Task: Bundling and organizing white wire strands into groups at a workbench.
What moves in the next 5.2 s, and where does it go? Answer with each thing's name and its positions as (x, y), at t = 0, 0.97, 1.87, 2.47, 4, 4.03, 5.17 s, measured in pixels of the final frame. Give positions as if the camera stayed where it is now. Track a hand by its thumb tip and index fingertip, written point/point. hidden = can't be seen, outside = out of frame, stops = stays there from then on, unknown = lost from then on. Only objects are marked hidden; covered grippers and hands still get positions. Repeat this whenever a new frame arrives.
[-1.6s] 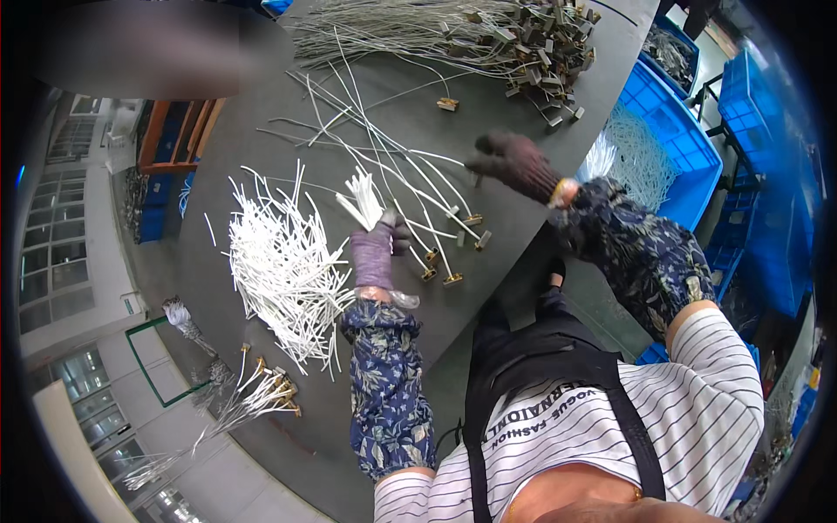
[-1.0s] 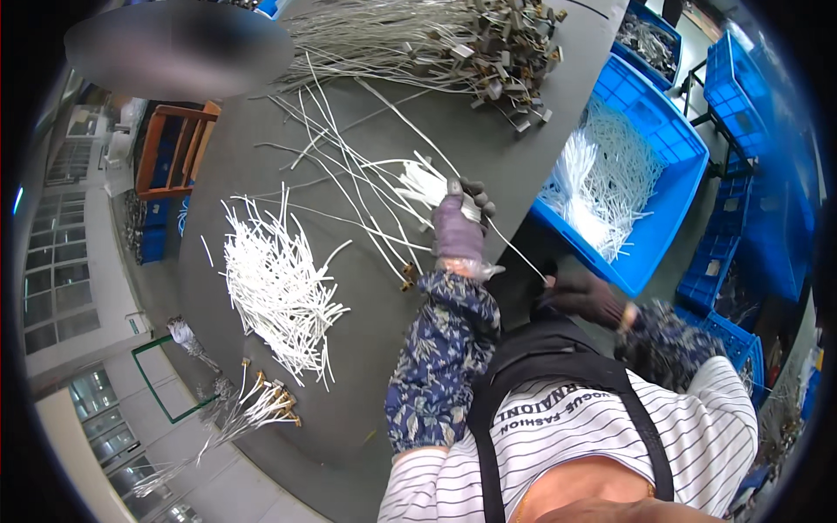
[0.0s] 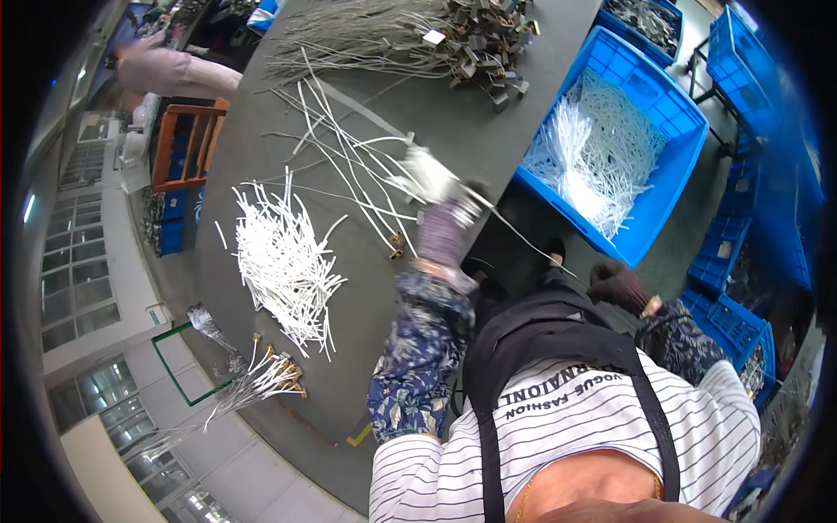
bunch of short white sleeves: (429, 175) (511, 181) (406, 128) (435, 152) (443, 157) (437, 155) (409, 98)
thin wire with metal end: hidden (518, 148) (520, 216) hidden hidden hidden hidden
left hand: (446, 182)/(448, 181) (523, 177)/(534, 182) (440, 129)/(453, 131) (445, 172)/(443, 183) (448, 175)/(436, 178) (446, 171)/(435, 177) (434, 92)/(446, 96)
right hand: (594, 289)/(601, 288) (566, 249)/(569, 244) (631, 321)/(630, 322) (528, 129)/(536, 109) (503, 148)/(515, 111) (511, 136)/(523, 104) (633, 342)/(635, 331)

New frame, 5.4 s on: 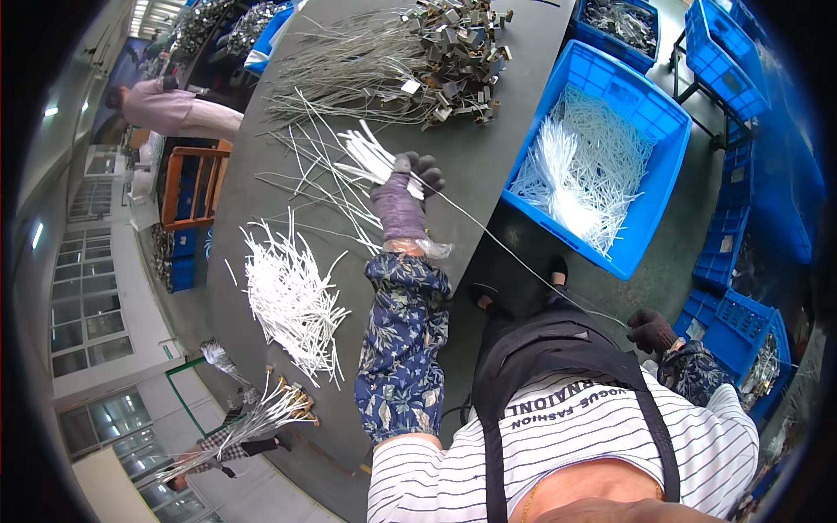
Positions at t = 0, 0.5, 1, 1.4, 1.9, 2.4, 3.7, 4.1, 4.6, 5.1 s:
bunch of short white sleeves: (374, 160) (412, 200) (489, 198) (447, 172) (408, 170) (495, 217) (348, 181) (423, 196) (396, 193) (473, 187)
thin wire with metal end: (521, 261) (376, 144) hidden hidden hidden hidden hidden hidden hidden hidden
thin wire with metal end: hidden hidden (506, 180) (560, 249) (551, 248) (442, 175) hidden hidden hidden hidden
thin wire with metal end: hidden hidden hidden hidden hidden hidden (516, 246) (473, 224) (364, 148) hidden
left hand: (402, 156)/(412, 158) (424, 216)/(424, 221) (508, 191)/(526, 198) (470, 167)/(481, 169) (429, 159)/(439, 157) (523, 228)/(523, 230) (372, 163)/(381, 160) (464, 207)/(464, 213) (414, 206)/(420, 214) (499, 186)/(516, 193)
right hand: (630, 335)/(632, 325) (474, 187)/(475, 140) (564, 279)/(558, 273) (641, 346)/(642, 345) (643, 353)/(644, 352) (563, 279)/(563, 255) (630, 343)/(629, 340) (589, 304)/(588, 277) (476, 142)/(473, 116) (625, 328)/(628, 328)

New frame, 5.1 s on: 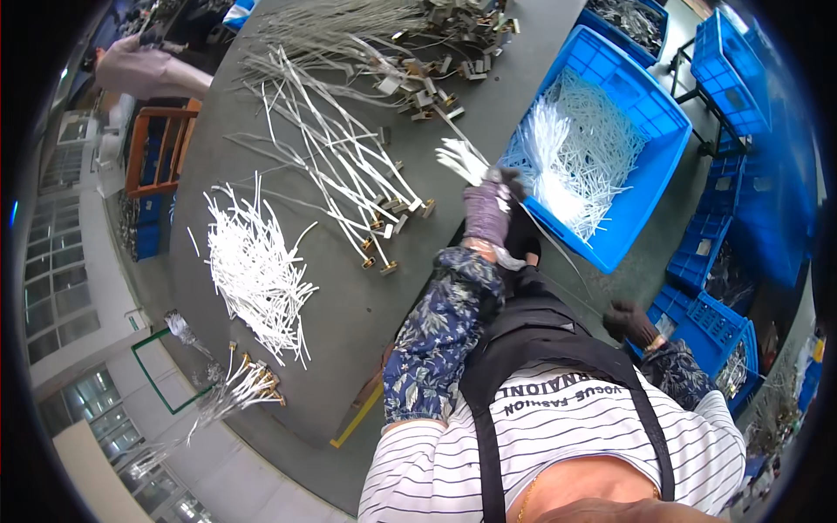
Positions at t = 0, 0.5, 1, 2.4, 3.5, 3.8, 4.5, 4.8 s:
bunch of short white sleeves: (466, 163) (346, 136) (362, 173) (394, 152) (377, 170) (442, 189) (340, 148) (335, 156)
thin wire with metal end: (523, 208) (509, 222) (453, 196) hidden hidden hidden hidden hidden
thin wire with metal end: hidden hidden hidden (536, 240) (351, 96) hidden hidden hidden
thin wire with metal end: hidden hidden hidden hidden hidden (463, 149) (505, 238) (495, 240)
left hand: (495, 165)/(511, 175) (379, 125)/(391, 126) (409, 166)/(418, 175) (421, 139)/(435, 137) (381, 183)/(377, 191) (469, 182)/(484, 189) (375, 135)/(385, 131) (366, 146)/(380, 144)
right hand: (605, 322)/(608, 322) (612, 326)/(617, 330) (571, 282)/(572, 282) (619, 354)/(621, 349) (455, 131)/(456, 105) (542, 264)/(543, 258) (610, 334)/(611, 332) (609, 331)/(610, 329)

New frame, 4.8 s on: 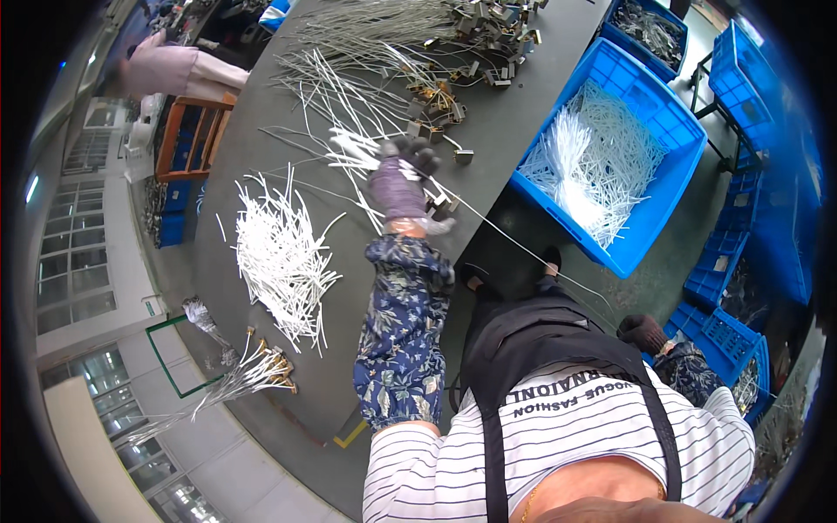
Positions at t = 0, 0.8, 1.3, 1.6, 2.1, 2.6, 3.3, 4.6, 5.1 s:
bunch of short white sleeves: (361, 152) (388, 181) (442, 181) (421, 162) (365, 139) (431, 196) (443, 165) (391, 124) (434, 146)
thin wire with metal end: (510, 239) (361, 129) hidden hidden hidden hidden hidden hidden hidden
thin wire with metal end: hidden hidden (457, 163) (534, 242) (524, 243) (387, 149) hidden hidden hidden
thin wire with metal end: hidden hidden hidden hidden hidden hidden (490, 198) (540, 227) (536, 228)
left hand: (390, 144)/(404, 143) (394, 189)/(394, 194) (465, 175)/(475, 177) (444, 155)/(455, 158) (396, 128)/(408, 130) (460, 202)/(459, 207) (464, 170)/(478, 172) (412, 124)/(423, 124) (460, 156)/(477, 160)
right hand: (621, 337)/(622, 335) (447, 154)/(445, 120) (556, 246)/(555, 242) (628, 339)/(634, 344) (630, 331)/(635, 335) (484, 233)/(467, 203) (582, 295)/(580, 286) (637, 340)/(640, 341) (623, 326)/(625, 325)

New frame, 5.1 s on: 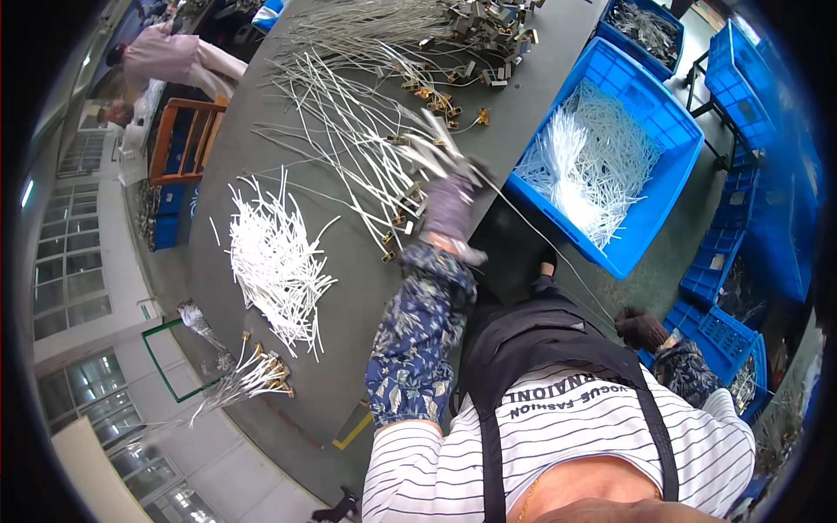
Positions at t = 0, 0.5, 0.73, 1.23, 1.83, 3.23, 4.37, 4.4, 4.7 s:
bunch of short white sleeves: (433, 146) (311, 171) (310, 173) (381, 186) (345, 176) (463, 174) (395, 210) (415, 210) (368, 196)
thin wire with metal end: (536, 230) (495, 235) (495, 234) (465, 209) hidden hidden hidden hidden hidden
thin wire with metal end: hidden hidden hidden hidden (417, 106) (546, 252) (388, 195) (380, 186) (330, 139)
left hand: (459, 156)/(477, 161) (336, 158)/(352, 155) (334, 161)/(347, 158) (426, 193)/(439, 188) (376, 181)/(380, 188) (481, 194)/(495, 188) (410, 199)/(421, 203) (420, 200)/(429, 202) (393, 195)/(400, 192)
right hand: (622, 327)/(623, 327) (624, 320)/(626, 318) (626, 318)/(628, 317) (603, 298)/(605, 297) (492, 135)/(497, 121) (614, 314)/(618, 323) (545, 255)/(544, 259) (527, 244)/(524, 245) (436, 226)/(430, 215)

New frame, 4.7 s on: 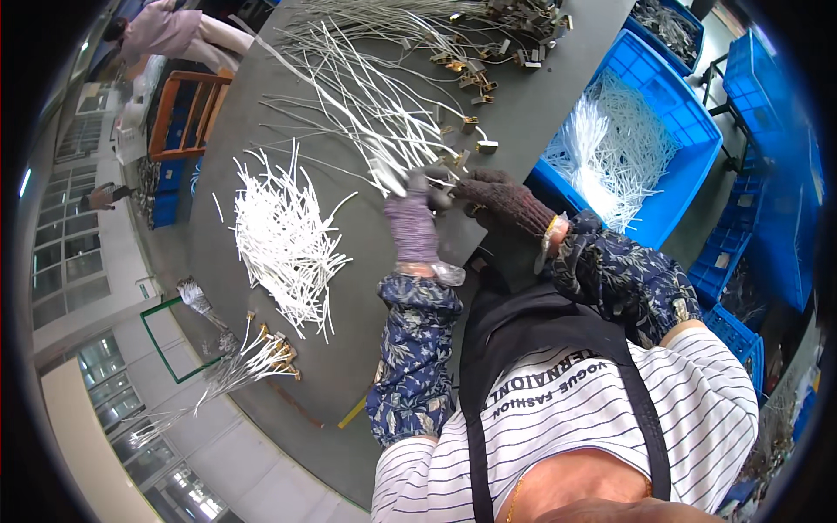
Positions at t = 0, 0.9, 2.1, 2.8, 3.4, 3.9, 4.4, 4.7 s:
bunch of short white sleeves: (388, 175) (421, 192) (407, 148) (337, 123) (370, 166) (358, 176) (332, 169) (480, 184)
thin wire with metal end: (348, 112) (389, 128) hidden hidden hidden hidden hidden hidden
thin wire with metal end: hidden hidden hidden (518, 223) (512, 196) (512, 233) (514, 239) (514, 207)
left hand: (416, 174)/(422, 171) (447, 186)/(457, 192) (422, 145)/(442, 151) (361, 112)/(370, 103) (396, 156)/(411, 149) (381, 165)/(393, 157) (351, 158)/(364, 149) (496, 192)/(503, 190)
right hand: (462, 208)/(455, 196) (477, 229)/(455, 209) (472, 184)/(470, 176) (618, 316)/(620, 318) (618, 313)/(621, 314) (631, 322)/(634, 322) (633, 321)/(636, 321) (617, 301)/(619, 299)

